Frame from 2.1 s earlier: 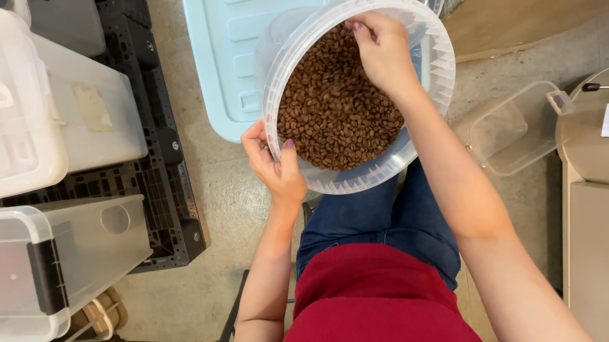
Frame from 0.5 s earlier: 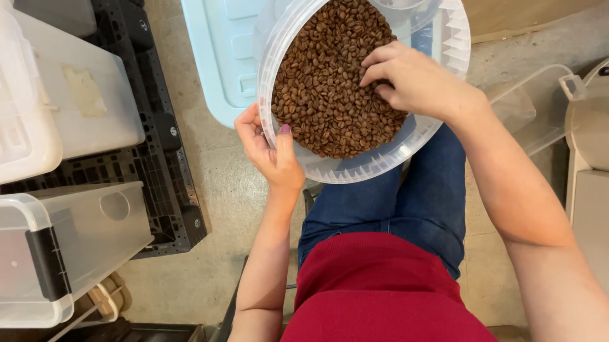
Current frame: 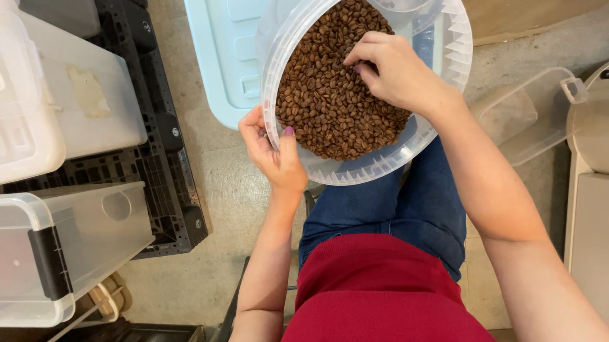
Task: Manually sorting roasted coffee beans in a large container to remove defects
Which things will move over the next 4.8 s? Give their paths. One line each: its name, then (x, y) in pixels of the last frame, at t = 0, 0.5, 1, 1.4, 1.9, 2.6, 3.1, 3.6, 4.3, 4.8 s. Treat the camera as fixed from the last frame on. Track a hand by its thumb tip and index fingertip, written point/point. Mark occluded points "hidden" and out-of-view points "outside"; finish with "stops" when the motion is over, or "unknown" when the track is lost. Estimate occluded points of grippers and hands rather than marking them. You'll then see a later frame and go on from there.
right hand: (364, 69)/(352, 62) (358, 87)/(349, 80) (350, 86)/(348, 82) (365, 64)/(354, 64) (372, 62)/(353, 55) (353, 122)/(344, 118) (349, 122)/(345, 119) (353, 102)/(353, 107) (361, 69)/(355, 69) (373, 71)/(366, 70)

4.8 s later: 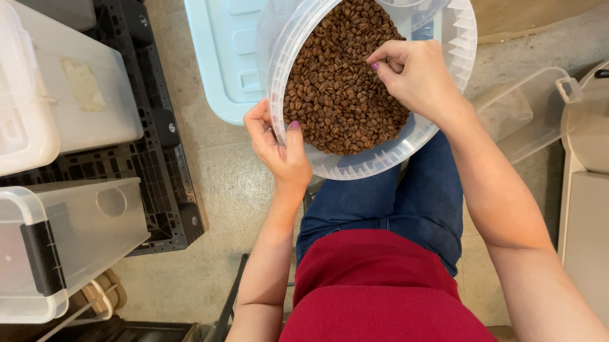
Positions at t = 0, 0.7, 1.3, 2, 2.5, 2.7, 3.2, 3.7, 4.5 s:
right hand: (378, 65)/(371, 64) (355, 107)/(342, 106) (382, 96)/(373, 84) (378, 88)/(377, 93) (352, 134)/(341, 128) (348, 130)/(340, 127) (379, 85)/(362, 89) (375, 89)/(370, 91) (396, 79)/(393, 89)

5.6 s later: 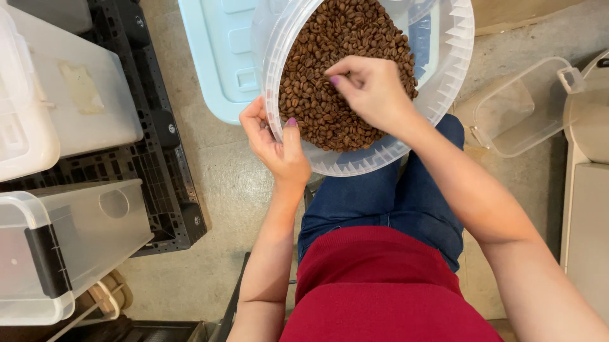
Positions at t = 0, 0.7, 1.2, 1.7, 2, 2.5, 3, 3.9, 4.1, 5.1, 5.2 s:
right hand: (338, 80)/(330, 72) (307, 80)/(306, 83) (347, 46)/(342, 62) (288, 27)/(299, 33) (294, 25)/(295, 24) (319, 17)/(319, 18) (301, 37)/(298, 25) (314, 36)/(316, 52) (320, 46)/(312, 50) (297, 66)/(296, 69) (302, 60)/(299, 67)

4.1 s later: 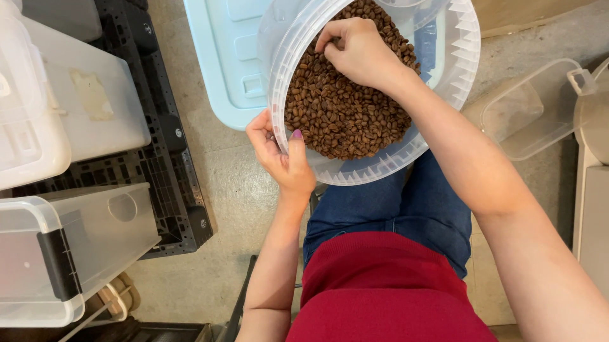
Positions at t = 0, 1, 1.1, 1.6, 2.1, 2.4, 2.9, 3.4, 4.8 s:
right hand: (331, 50)/(322, 53) (307, 69)/(306, 73) (312, 64)/(309, 71) (339, 61)/(338, 62) (399, 57)/(382, 54) (404, 91)/(381, 68) (365, 92)/(362, 100) (347, 118)/(335, 116) (328, 112)/(318, 108)

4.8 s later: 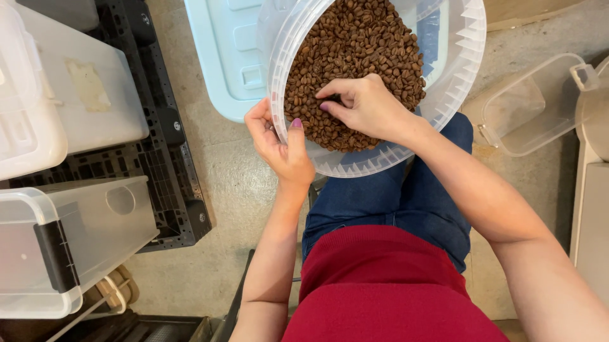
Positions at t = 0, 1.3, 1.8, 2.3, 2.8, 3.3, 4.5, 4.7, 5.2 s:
left hand: (301, 118)/(275, 99) (300, 125)/(277, 101) (304, 119)/(277, 102) (290, 126)/(279, 106) stops
right hand: (332, 103)/(321, 100) (352, 93)/(344, 102) (338, 105)/(331, 103) (338, 90)/(325, 97) (332, 105)/(322, 108) (363, 99)/(345, 87) (356, 103)/(346, 105) (353, 106)/(344, 106) (341, 110)/(330, 108)

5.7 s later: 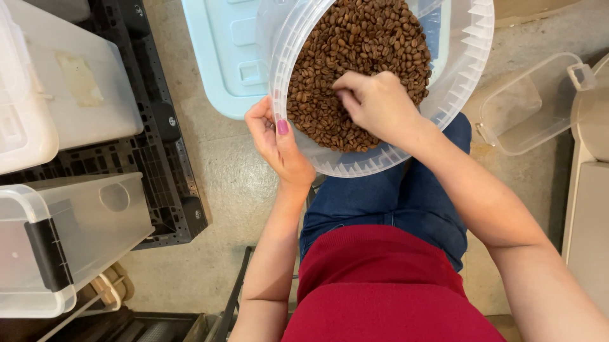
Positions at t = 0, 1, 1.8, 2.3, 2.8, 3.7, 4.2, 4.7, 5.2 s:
left hand: (283, 120)/(276, 97) (285, 119)/(277, 97) (286, 121)/(278, 98) (289, 124)/(282, 102) (290, 126)/(282, 103) (295, 132)/(290, 108) stops
right hand: (347, 90)/(337, 89) (323, 108)/(319, 106) (344, 101)/(346, 109) (382, 90)/(390, 100) (381, 85)/(375, 92) (358, 23)/(358, 10) (378, 27)/(377, 31) (429, 62)/(422, 70) (416, 84)/(407, 66)

